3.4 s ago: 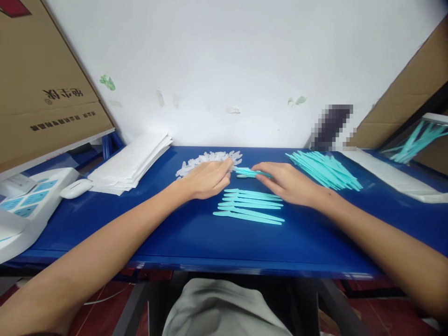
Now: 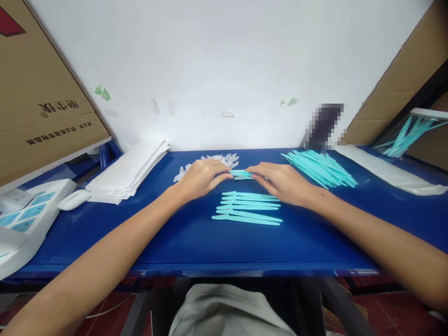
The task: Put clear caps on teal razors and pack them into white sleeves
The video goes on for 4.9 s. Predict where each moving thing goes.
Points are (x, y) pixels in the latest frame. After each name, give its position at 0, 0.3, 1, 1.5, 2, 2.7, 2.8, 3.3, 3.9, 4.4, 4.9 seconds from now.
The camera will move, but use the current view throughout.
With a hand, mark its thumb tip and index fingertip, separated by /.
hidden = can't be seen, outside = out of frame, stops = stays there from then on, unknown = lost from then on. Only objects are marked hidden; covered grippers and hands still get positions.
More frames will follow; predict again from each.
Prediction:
teal razor: (250, 195) (250, 195) (250, 195) (250, 195) (249, 193) (249, 182) (248, 177) (253, 176) (252, 175) (251, 177) (249, 181)
clear razor cap: hidden hidden hidden hidden hidden hidden hidden hidden (219, 187) (223, 187) (227, 193)
left hand: (232, 176)/(233, 173) (230, 173)/(230, 169) (205, 176)/(208, 173) (205, 182)/(209, 178) (213, 184)/(216, 186) (218, 185)/(219, 188) (219, 184)/(222, 184) (217, 182)/(222, 185) (208, 185)/(219, 188) (220, 187)/(221, 189) (226, 194)/(222, 193)
right hand: (254, 177)/(245, 173) (255, 175)/(246, 172) (255, 176)/(252, 174) (250, 195)/(247, 190) (253, 193)/(245, 192) (253, 184)/(245, 184) (254, 180)/(244, 177) (254, 182)/(251, 176) (253, 179)/(248, 175) (251, 182)/(243, 173) (251, 181)/(244, 180)

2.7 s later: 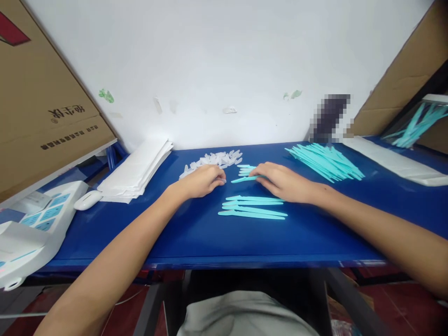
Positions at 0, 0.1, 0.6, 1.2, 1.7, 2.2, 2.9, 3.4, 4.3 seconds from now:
clear razor cap: hidden hidden hidden (224, 183) (228, 183) (232, 189) (232, 183) stops
left hand: (223, 181)/(224, 185) (224, 181)/(227, 181) (221, 179)/(227, 182) (213, 182)/(224, 184) (225, 184)/(226, 185) (231, 190)/(227, 189) (228, 183)/(231, 185) (227, 183)/(231, 184) (231, 182)/(235, 182)
right hand: (257, 180)/(250, 180) (258, 176)/(248, 173) (259, 178)/(255, 171) (257, 175)/(252, 171) (256, 178)/(247, 169) (256, 177)/(249, 176) (257, 181)/(245, 177) (259, 181)/(247, 177) (258, 183)/(248, 181)

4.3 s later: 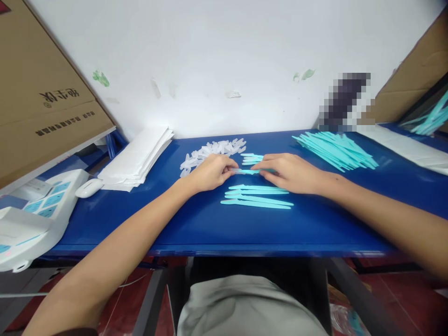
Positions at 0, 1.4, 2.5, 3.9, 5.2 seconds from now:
teal razor: (255, 172) (255, 173) (254, 169) (265, 163) hidden
clear razor cap: (237, 171) (242, 173) (243, 169) (248, 163) hidden
left hand: (234, 171)/(238, 171) (241, 172)/(242, 174) (238, 172)/(246, 160) (212, 149)/(209, 156) (218, 173)/(220, 174)
right hand: (262, 172)/(251, 170) (259, 172)/(250, 172) (258, 170)/(249, 171) (264, 166)/(259, 164) (258, 190)/(255, 187)

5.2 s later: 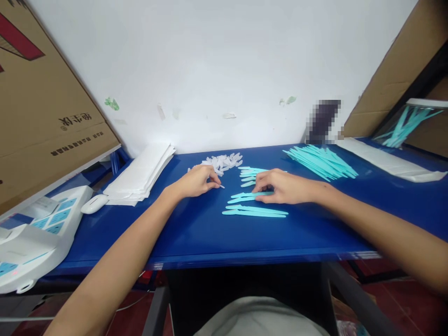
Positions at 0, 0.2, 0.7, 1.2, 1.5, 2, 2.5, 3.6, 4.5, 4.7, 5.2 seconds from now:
teal razor: (255, 197) (255, 195) (256, 193) (255, 190) (256, 190) (257, 187) stops
clear razor cap: (221, 186) (228, 185) (211, 190) (211, 189) (223, 187) (235, 182) (231, 175) (228, 178) (226, 180) stops
left hand: (219, 185)/(221, 187) (226, 185)/(228, 186) (220, 176)/(222, 176) (210, 186)/(206, 189) (219, 187)/(221, 188) (231, 186)/(231, 185) (225, 179)/(234, 175) (221, 182)/(232, 179) stops
right hand: (256, 200)/(253, 198) (258, 197)/(256, 197) (262, 195)/(255, 196) (263, 193)/(257, 193) (258, 195)/(257, 196) (264, 189)/(270, 194) (262, 189)/(263, 194) (263, 186)/(252, 186) (259, 185)/(251, 187) (259, 185)/(252, 189) (262, 185)/(258, 191)

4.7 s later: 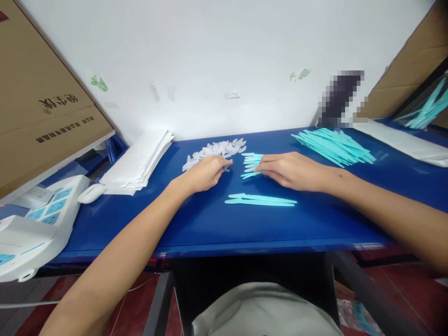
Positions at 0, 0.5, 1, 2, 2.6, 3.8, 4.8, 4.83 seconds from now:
teal razor: (257, 173) (260, 173) (265, 167) (274, 169) (276, 166) (269, 171) (267, 166) (267, 166)
clear razor cap: (227, 168) (228, 169) (228, 170) (230, 170) (231, 171) (236, 174) (239, 176) (239, 176)
left hand: (223, 169)/(233, 167) (223, 170)/(233, 167) (223, 170)/(228, 170) (224, 170)/(230, 170) (225, 170)/(227, 174) (230, 172)/(235, 176) (234, 174)/(237, 172) (237, 176)/(237, 173)
right hand: (263, 172)/(256, 177) (267, 172)/(262, 178) (272, 166)/(263, 167) (279, 170)/(272, 171) (281, 168)/(274, 168) (273, 172)/(266, 174) (271, 169)/(266, 168) (271, 169)/(266, 169)

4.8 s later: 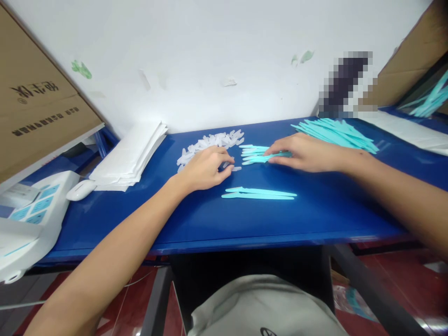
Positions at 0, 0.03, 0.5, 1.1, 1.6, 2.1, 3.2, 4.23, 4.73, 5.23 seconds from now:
teal razor: (266, 159) (266, 159) (264, 159) (257, 165) (252, 170) (255, 159) (267, 148) hidden hidden hidden
pair of teal razors: (259, 193) (259, 193) (259, 193) (259, 193) (259, 193) (259, 193) (259, 193) (259, 190) (270, 179) (274, 171)
clear razor cap: (237, 169) (237, 169) (238, 169) (239, 169) (240, 170) (242, 158) hidden hidden hidden hidden
clear razor cap: hidden hidden hidden hidden hidden hidden hidden (223, 159) (229, 161) (232, 161)
left hand: (232, 167)/(234, 165) (234, 169)/(234, 166) (233, 170)/(233, 172) (234, 170)/(233, 172) (236, 171)/(236, 175) (242, 158)/(238, 161) (212, 141)/(207, 155) (213, 158)/(229, 148) (223, 159)/(227, 159) (230, 163)/(231, 164)
right hand: (270, 162)/(265, 161) (270, 162)/(265, 161) (267, 162)/(257, 159) (264, 164)/(250, 165) (260, 169)/(247, 171) (262, 162)/(248, 159) (272, 146)/(262, 143) (267, 191)/(263, 197) (274, 183)/(271, 185) (283, 171)/(271, 173)

